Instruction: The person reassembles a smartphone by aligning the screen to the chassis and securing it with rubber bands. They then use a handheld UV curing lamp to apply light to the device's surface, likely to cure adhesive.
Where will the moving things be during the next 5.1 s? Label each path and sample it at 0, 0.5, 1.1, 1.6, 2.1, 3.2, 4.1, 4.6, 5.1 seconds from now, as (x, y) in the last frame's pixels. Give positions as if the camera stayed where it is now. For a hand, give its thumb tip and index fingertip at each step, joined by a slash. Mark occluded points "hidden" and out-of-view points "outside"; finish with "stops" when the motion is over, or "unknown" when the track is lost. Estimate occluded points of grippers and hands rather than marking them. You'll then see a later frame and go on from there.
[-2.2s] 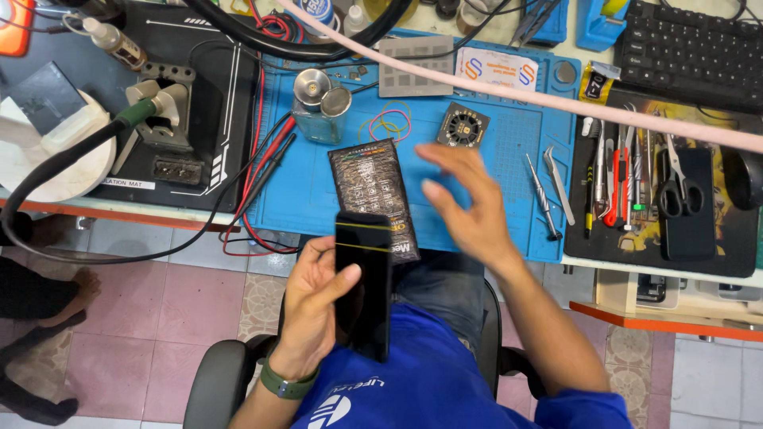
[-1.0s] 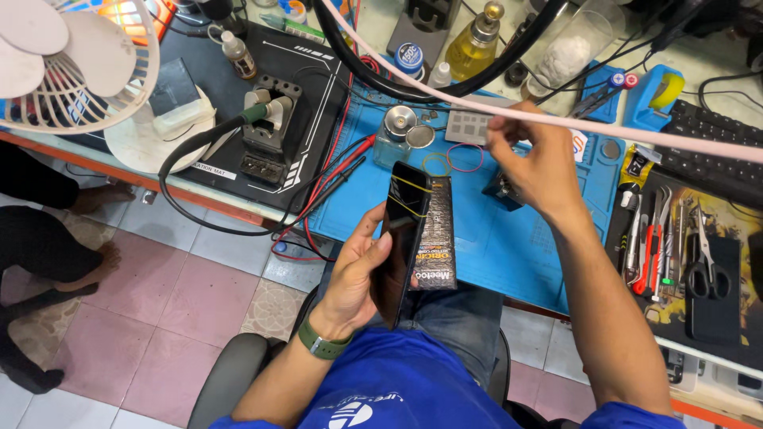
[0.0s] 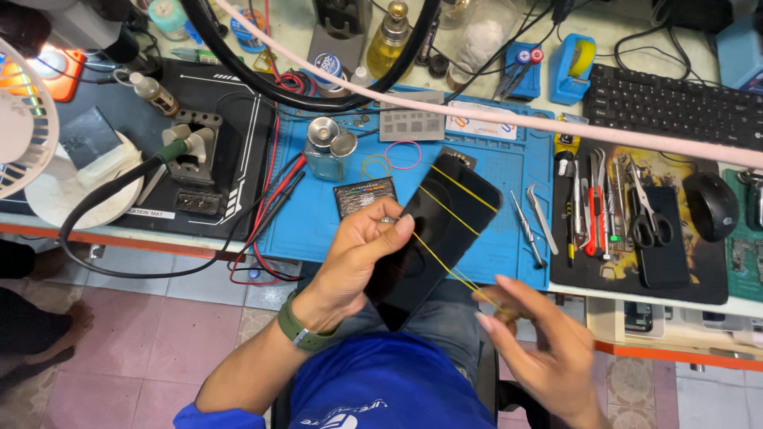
black smartphone: (434, 238) (472, 352) (477, 272) (443, 239) (418, 216) (417, 228) (425, 235) stops
yellow rubber band: (458, 198) (507, 359) (501, 238) (454, 197) (420, 177) (419, 192) (431, 197) (426, 192) (431, 197)
yellow rubber band: (451, 272) (465, 348) (484, 271) (450, 240) (418, 214) (425, 230) stops
left hand: (403, 226)/(406, 229) (460, 342)/(449, 333) (454, 264)/(446, 239) (417, 237)/(402, 213) (397, 225)/(372, 224) (404, 234)/(374, 183) (406, 241)/(387, 218) (402, 240)/(381, 216) (404, 243)/(378, 200)
right hand: (497, 327)/(511, 291) (514, 337)/(513, 327) (518, 292)/(524, 290) (470, 266)/(481, 247) (450, 244)/(462, 216) (447, 239)/(470, 199) (448, 248)/(478, 222) (448, 251)/(487, 207) (447, 251)/(482, 206)

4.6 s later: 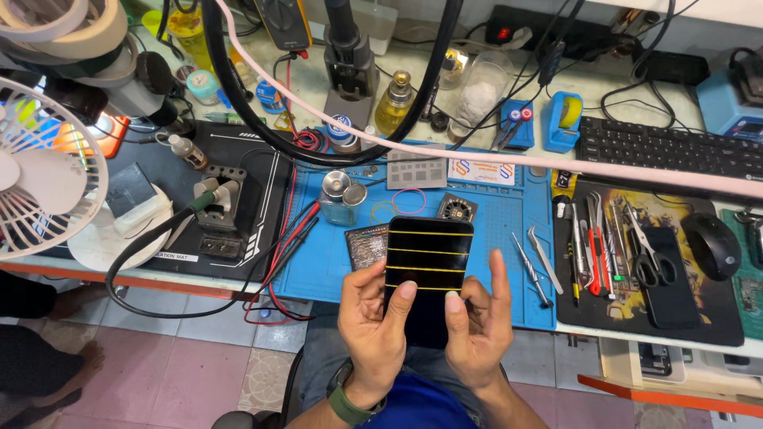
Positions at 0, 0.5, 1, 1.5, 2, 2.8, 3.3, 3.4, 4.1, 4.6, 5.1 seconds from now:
black smartphone: (426, 279) (429, 283) (421, 296) (415, 300) (402, 333) (374, 311) (439, 371) (425, 361) (425, 329) (432, 319) (436, 301)
yellow rubber band: (429, 242) (434, 247) (428, 265) (417, 270) (411, 305) (439, 325) (448, 375) (445, 342) (438, 306) (442, 282) (446, 261)
yellow rubber band: (424, 279) (428, 282) (420, 294) (416, 296) (403, 331) (375, 314) (430, 389) (423, 374) (425, 340) (434, 320) (437, 300)
left hand: (407, 288)/(387, 265) (409, 290)/(385, 249) (406, 304)/(390, 240) (395, 285)/(386, 246) (392, 278)/(412, 294) (363, 265)/(374, 283) (453, 359)/(440, 351) (442, 332)/(439, 327) (416, 302)/(407, 276) (422, 307)/(408, 256) (420, 292)/(410, 239)
right hand: (452, 299)/(489, 255) (451, 298)/(484, 254) (444, 310)/(469, 262) (433, 313)/(453, 267) (425, 312)/(432, 300) (481, 364)/(480, 346) (476, 362)/(475, 359) (473, 368)/(475, 353) (462, 327)/(466, 298) (476, 296)/(478, 272) (479, 273)/(477, 247)

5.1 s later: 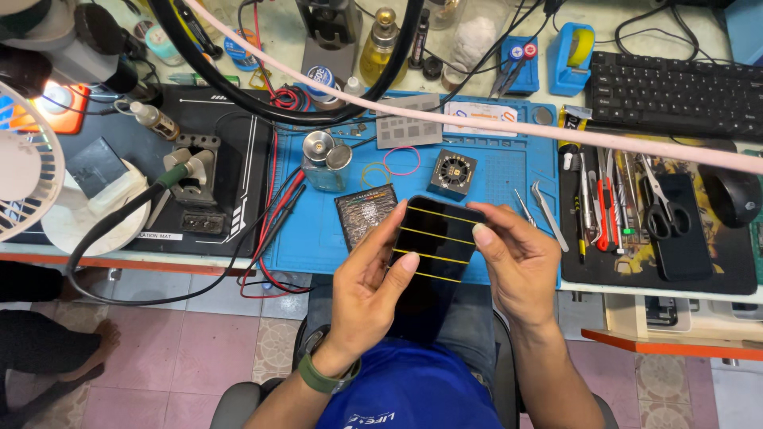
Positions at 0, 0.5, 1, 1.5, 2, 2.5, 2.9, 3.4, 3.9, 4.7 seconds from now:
black smartphone: (432, 267) (418, 217) (433, 211) (422, 211) (513, 306) (517, 225) (508, 229) (519, 250) (451, 218) (427, 314)
yellow rubber band: (440, 224) (423, 168) (441, 164) (424, 160) (647, 350) (649, 270) (624, 269) (632, 250) (537, 263) hidden
yellow rubber band: (432, 266) (417, 215) (431, 213) (421, 213) (532, 309) (546, 231) (539, 235) (546, 245) (486, 239) hidden
left hand: (413, 259)/(400, 203) (395, 240)/(371, 204) (406, 239)/(380, 197) (396, 246)/(371, 227) (406, 221)/(475, 208) (492, 286)/(407, 138) (498, 286)/(420, 165) (506, 318)/(418, 167) (469, 307)/(433, 165) (487, 312)/(481, 285)
right hand: (477, 235)/(473, 207) (465, 228)/(508, 174) (460, 241)/(476, 220) (450, 248)/(473, 205) (600, 309)/(562, 263) (559, 235)/(573, 195) (527, 286)/(580, 211) (547, 315)/(534, 285) (471, 291)/(456, 255) (493, 310)/(496, 273)

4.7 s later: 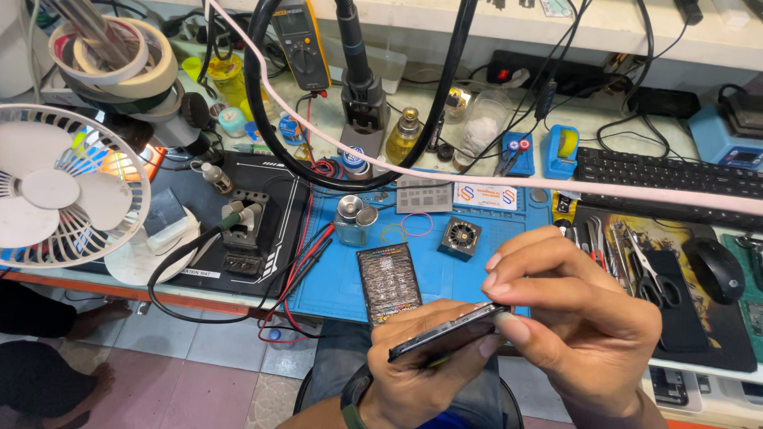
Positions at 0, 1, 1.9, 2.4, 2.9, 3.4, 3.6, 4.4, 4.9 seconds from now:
black smartphone: (446, 334) (411, 325) (343, 308) (370, 338) (369, 336) (375, 330) (378, 329) (406, 343) (394, 294)
yellow rubber band: hidden (461, 377) (375, 349) (384, 386) (377, 385) (382, 377) (383, 375) (399, 392) (421, 341)
yellow rubber band: hidden (446, 346) (354, 319) (379, 350) (375, 351) (380, 343) (382, 341) (404, 357) (402, 308)
yellow rubber band: hidden hidden hidden hidden hidden (405, 225) (415, 209) (431, 285) (411, 287)
pink rubber band: (416, 223) (416, 223) (416, 223) (410, 225) (405, 227) (402, 228) (409, 225) (414, 220) (414, 220)
left hand: (496, 340)/(490, 314) (429, 335)/(429, 278) (322, 266)/(311, 251) (374, 294)/(341, 262) (371, 291)/(364, 275) (381, 286)/(372, 263) (383, 284)/(373, 261) (418, 293)/(424, 279) (375, 245)/(373, 231)
right hand: (500, 327)/(502, 297) (480, 333)/(505, 239) (402, 344)/(399, 326) (408, 239)/(406, 235) (407, 236)/(408, 230) (410, 228)/(413, 222) (414, 218)/(414, 203) (439, 283)/(451, 266) (449, 348)/(460, 347)

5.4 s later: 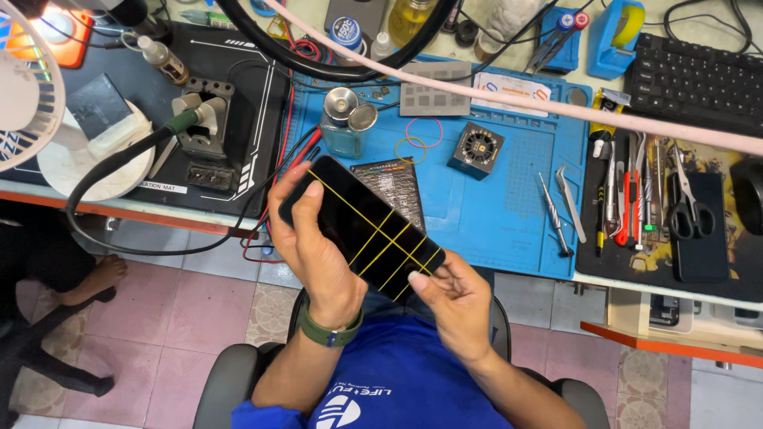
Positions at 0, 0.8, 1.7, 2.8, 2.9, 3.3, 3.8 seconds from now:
black smartphone: (361, 229) (380, 259) (390, 232) (422, 233) (422, 232) (415, 231) (420, 235)
yellow rubber band: (408, 269) (359, 218) (361, 191) (415, 179) (414, 178) (413, 179) (418, 187)
yellow rubber band: (377, 245) (383, 251) (387, 220) (420, 224) (419, 223) (414, 221) (419, 232)
yellow rubber band: (371, 223) (369, 265) (379, 241) (409, 237) stops
yellow rubber band: (411, 150) (411, 150) (406, 233) (435, 235) (434, 234) (428, 232) (435, 238)
left hand: (312, 186)/(305, 168) (379, 215)/(369, 199) (371, 172)/(367, 156) (358, 160)/(411, 141) (360, 159)/(407, 141) (359, 156)/(438, 146) (365, 164)/(444, 152)
right hand: (419, 278)/(421, 248) (422, 164)/(419, 157) (435, 290)/(447, 286) (445, 315)/(471, 275) (447, 314)/(468, 275) (442, 304)/(463, 265) (455, 259)/(461, 242)

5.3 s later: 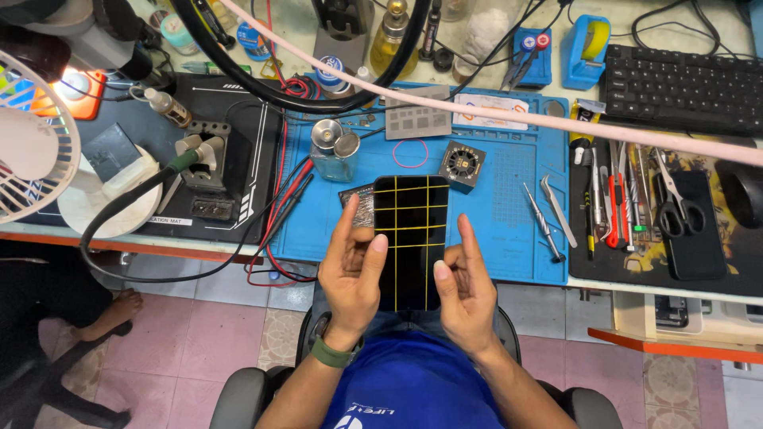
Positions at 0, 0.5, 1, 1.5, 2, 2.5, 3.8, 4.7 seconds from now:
black smartphone: (409, 243) (403, 255) (378, 262) (377, 252) (444, 158) (416, 174) (425, 228) (425, 221)
cube-shaped UV lamp with fan: (460, 166) (460, 166) (460, 166) (473, 174) (508, 199) (491, 215) (498, 127) (498, 143)
yellow rubber band: (411, 198) (404, 212) (368, 220) (372, 208) (448, 93) (422, 112) (420, 174) (430, 167)
yellow rubber band: (411, 237) (404, 248) (377, 253) (377, 242) (445, 141) (418, 154) (422, 209) (427, 207)
yellow rubber band: (396, 243) (390, 256) (366, 264) (365, 254) (429, 158) (401, 174) (409, 241) (408, 222)
yellow rubber band: (427, 243) (421, 255) (394, 259) (393, 250) (465, 159) (438, 174) (438, 238) (441, 222)
left hand: (380, 241)/(356, 199) (372, 248)/(361, 205) (322, 213)/(386, 190) (330, 202)/(364, 186) (395, 70)/(474, 83) (370, 87)/(464, 112) (447, 213)/(446, 187) (402, 162)/(454, 165)
right hand: (438, 267)/(465, 219) (432, 276)/(441, 223) (449, 204)/(470, 144) (475, 202)/(479, 136) (492, 229)/(524, 155) (470, 252)/(490, 179) (500, 163)/(506, 84) (505, 173)/(506, 106)

